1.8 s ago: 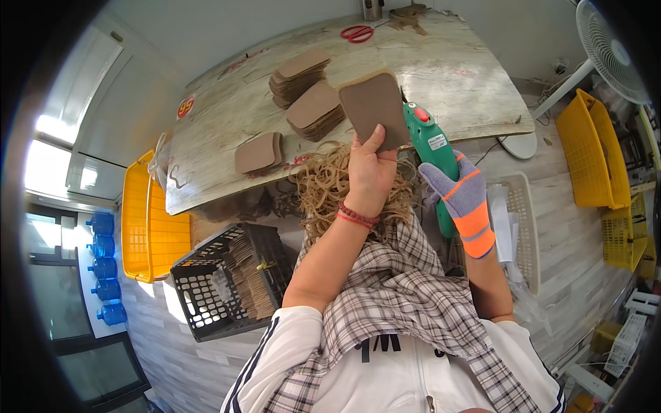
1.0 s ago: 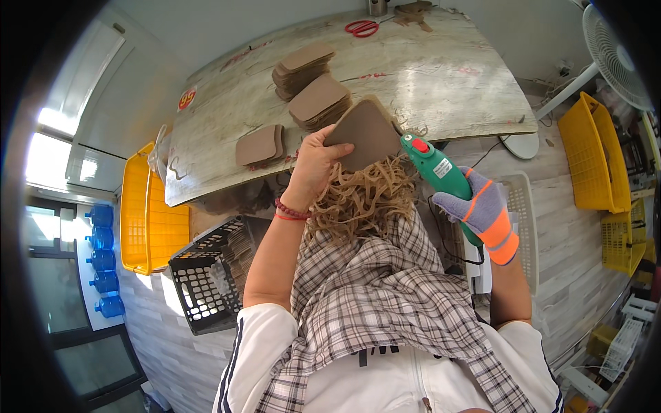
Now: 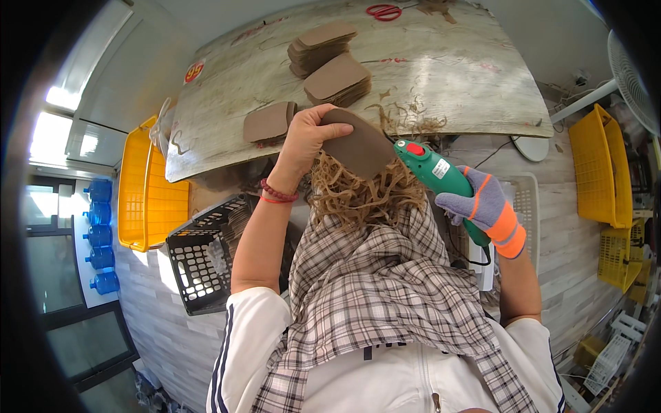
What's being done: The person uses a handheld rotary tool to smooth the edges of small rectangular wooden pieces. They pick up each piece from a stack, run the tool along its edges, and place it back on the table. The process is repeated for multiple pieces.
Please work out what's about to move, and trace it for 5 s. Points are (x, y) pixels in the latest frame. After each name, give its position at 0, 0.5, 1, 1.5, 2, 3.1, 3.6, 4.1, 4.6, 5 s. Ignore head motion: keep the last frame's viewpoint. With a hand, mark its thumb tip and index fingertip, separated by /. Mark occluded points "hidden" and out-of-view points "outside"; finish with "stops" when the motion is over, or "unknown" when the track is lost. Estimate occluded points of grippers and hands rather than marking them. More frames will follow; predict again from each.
green electric cutting tool: (437, 174) (406, 157) (438, 165) (441, 171) (444, 151) (472, 165) (455, 162) (442, 176) (415, 166) (434, 158)
brown rounded rectangular piece: (358, 142) (355, 170) (268, 119) (268, 119) (268, 119) (268, 119) (268, 119) (268, 119) (268, 119) hidden
brown rounded rectangular piece: (336, 76) (336, 76) (336, 76) (340, 74) (366, 65) (397, 112) (392, 145) (360, 142) (365, 170) (272, 121)
left hand: (350, 129)/(351, 118) (360, 148)/(363, 140) (281, 103)/(265, 85) (329, 83)/(313, 75) (371, 84)/(357, 72) (378, 125)/(381, 104) (374, 153)/(381, 133) (350, 128)/(349, 117) (363, 151)/(365, 144) (258, 115)/(258, 106)
right hand: (437, 200)/(441, 183) (406, 183)/(412, 166) (434, 182)/(440, 172) (436, 189)/(443, 180) (433, 170)/(442, 163) (465, 188)/(472, 172) (449, 186)/(457, 171) (441, 201)/(447, 186) (411, 191)/(421, 174) (432, 179)/(438, 165)

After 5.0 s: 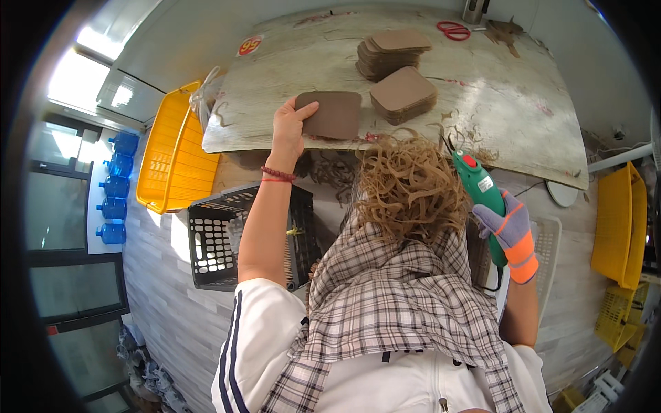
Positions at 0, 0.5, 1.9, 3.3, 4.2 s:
green electric cutting tool: (481, 188) (480, 200) (502, 188) (500, 199) (468, 196)
brown rounded rectangular piece: (402, 89) (402, 89) (461, 114) (448, 174) (421, 194)
left hand: (316, 104)/(317, 96) (394, 101)/(376, 77) (460, 130)/(446, 112) (425, 174)/(435, 154) (419, 173)/(425, 160)
right hand: (476, 208)/(482, 196) (474, 219)/(484, 207) (488, 202)/(496, 198) (491, 224)/(497, 206) (464, 224)/(471, 205)

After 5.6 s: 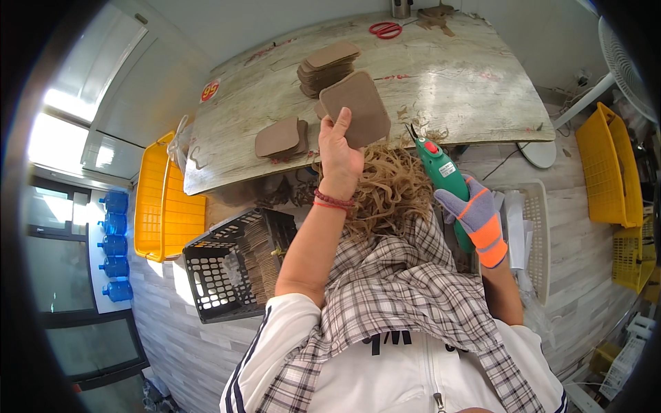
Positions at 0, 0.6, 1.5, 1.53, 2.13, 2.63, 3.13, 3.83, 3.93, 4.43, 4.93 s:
green electric cutting tool: (444, 176) (447, 177) (458, 179) (459, 181) (437, 189) (439, 194) (430, 205) (414, 203) (410, 204) (419, 201) (417, 200)
brown rounded rectangular piece: (355, 108) (374, 115) (384, 153) (382, 155) (377, 181) (354, 181) (352, 198) (330, 186) (326, 182) (317, 175) (334, 190)
left hand: (347, 109)/(343, 104) (380, 123)/(364, 106) (380, 162)/(382, 138) (378, 164)/(380, 139) (373, 189)/(384, 166) (355, 178)/(353, 166) (361, 187)/(367, 170) (338, 174)/(338, 160) (336, 169)/(335, 157) (334, 163)/(333, 150) (353, 174)/(353, 155)
right hand: (438, 193)/(447, 183) (437, 197)/(446, 186) (452, 202)/(460, 186) (453, 205)/(460, 188) (434, 214)/(446, 194) (439, 219)/(444, 203) (432, 230)/(439, 210) (415, 228)/(423, 205) (411, 229)/(421, 205) stops

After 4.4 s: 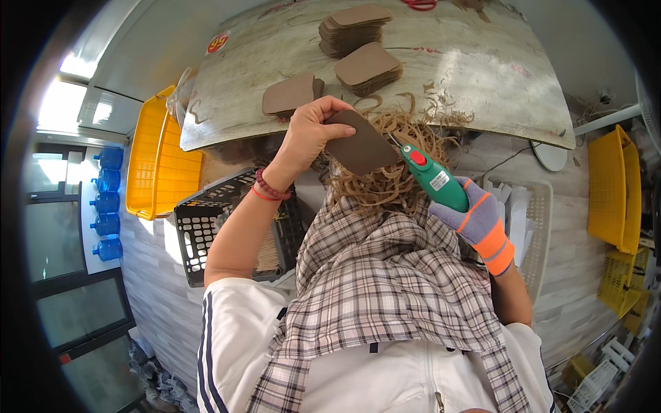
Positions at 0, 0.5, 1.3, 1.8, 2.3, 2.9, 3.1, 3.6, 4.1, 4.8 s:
green electric cutting tool: (439, 184) (437, 182) (439, 181) (456, 166) (455, 171) (463, 174) (457, 173) (456, 160) (442, 127) (457, 118)
brown rounded rectangular piece: (362, 142) (376, 161) (373, 172) (288, 90) (283, 93) stops
brown rounded rectangular piece: (366, 64) (366, 64) (366, 64) (366, 64) (366, 64) (366, 64) (366, 64) (365, 52) (339, 45) (386, 60)
left hand: (353, 129)/(353, 114) (373, 144)/(376, 123) (377, 154)/(390, 125) (274, 88)/(267, 76) (323, 82)/(314, 76) (361, 90)/(362, 84) (355, 72)/(339, 57) (359, 63)/(344, 62) (349, 62)/(338, 52) (393, 80)/(381, 64)
right hand: (430, 210)/(445, 184) (428, 207)/(442, 184) (430, 206)/(440, 185) (448, 187)/(458, 176) (448, 191)/(458, 178) (455, 191)/(465, 180) (450, 190)/(460, 180) (448, 178)/(460, 168) (430, 150)/(444, 143) (441, 137)/(454, 135)

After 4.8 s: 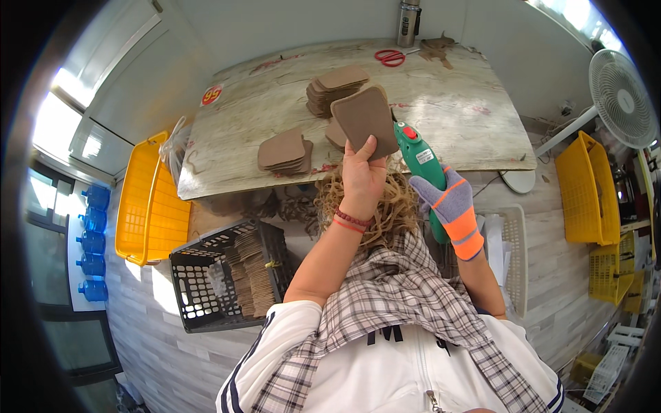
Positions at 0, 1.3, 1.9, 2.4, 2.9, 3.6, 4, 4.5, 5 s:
green electric cutting tool: (422, 162) (421, 188) (415, 199) (400, 199) (413, 190) (431, 198) (428, 180) (436, 174) (447, 169)
brown rounded rectangular piece: (366, 122) (362, 176) (334, 182) (345, 204) (278, 150) (283, 147) stops
brown rounded rectangular piece: (335, 133) (335, 133) (335, 133) (335, 133) (335, 133) (363, 121) (366, 114) (391, 126) (399, 148)
left hand: (371, 137)/(360, 123) (351, 185)/(356, 166) (326, 168)/(323, 158) (346, 189)/(350, 165) (271, 144)/(262, 130) (349, 134)/(334, 119) (358, 125)/(345, 113) (386, 141)/(374, 123) (392, 163)/(385, 142)
right hand: (411, 179)/(422, 176) (416, 210)/(424, 193) (414, 223)/(421, 209) (399, 223)/(407, 208) (411, 210)/(416, 199) (427, 215)/(433, 204) (421, 198)/(430, 189) (425, 191)/(434, 186) (437, 186)/(445, 183)

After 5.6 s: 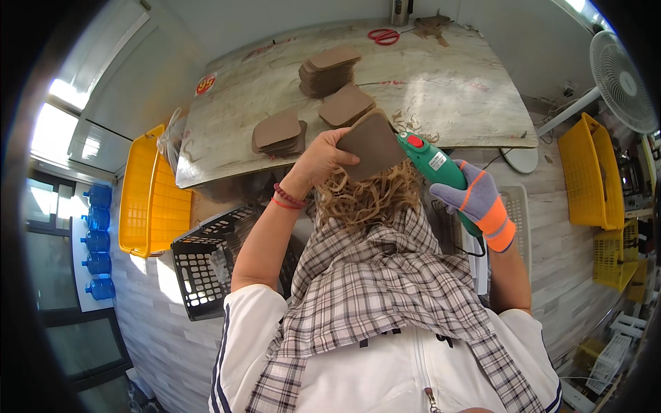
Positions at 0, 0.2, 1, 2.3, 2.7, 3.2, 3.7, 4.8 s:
green electric cutting tool: (436, 166) (431, 161) (418, 178) (418, 169) (425, 177) (424, 153) (428, 149) (433, 166)
brown rounded rectangular piece: (370, 146) (369, 154) (336, 158) (277, 129) stops
brown rounded rectangular piece: (344, 104) (344, 104) (344, 104) (344, 104) (352, 100) (356, 76) (375, 85) (367, 144)
left hand: (358, 160)/(367, 134) (356, 165)/(364, 140) (330, 145)/(331, 135) (272, 120)/(262, 106) (343, 113)/(328, 98) (349, 97)/(338, 88) (368, 106)/(356, 95) (353, 146)/(357, 125)
right hand: (433, 189)/(440, 174) (428, 184)/(434, 173) (419, 202)/(425, 190) (415, 188)/(421, 177) (421, 193)/(428, 184) (418, 170)/(427, 165) (417, 165)/(426, 162) (431, 189)/(439, 175)

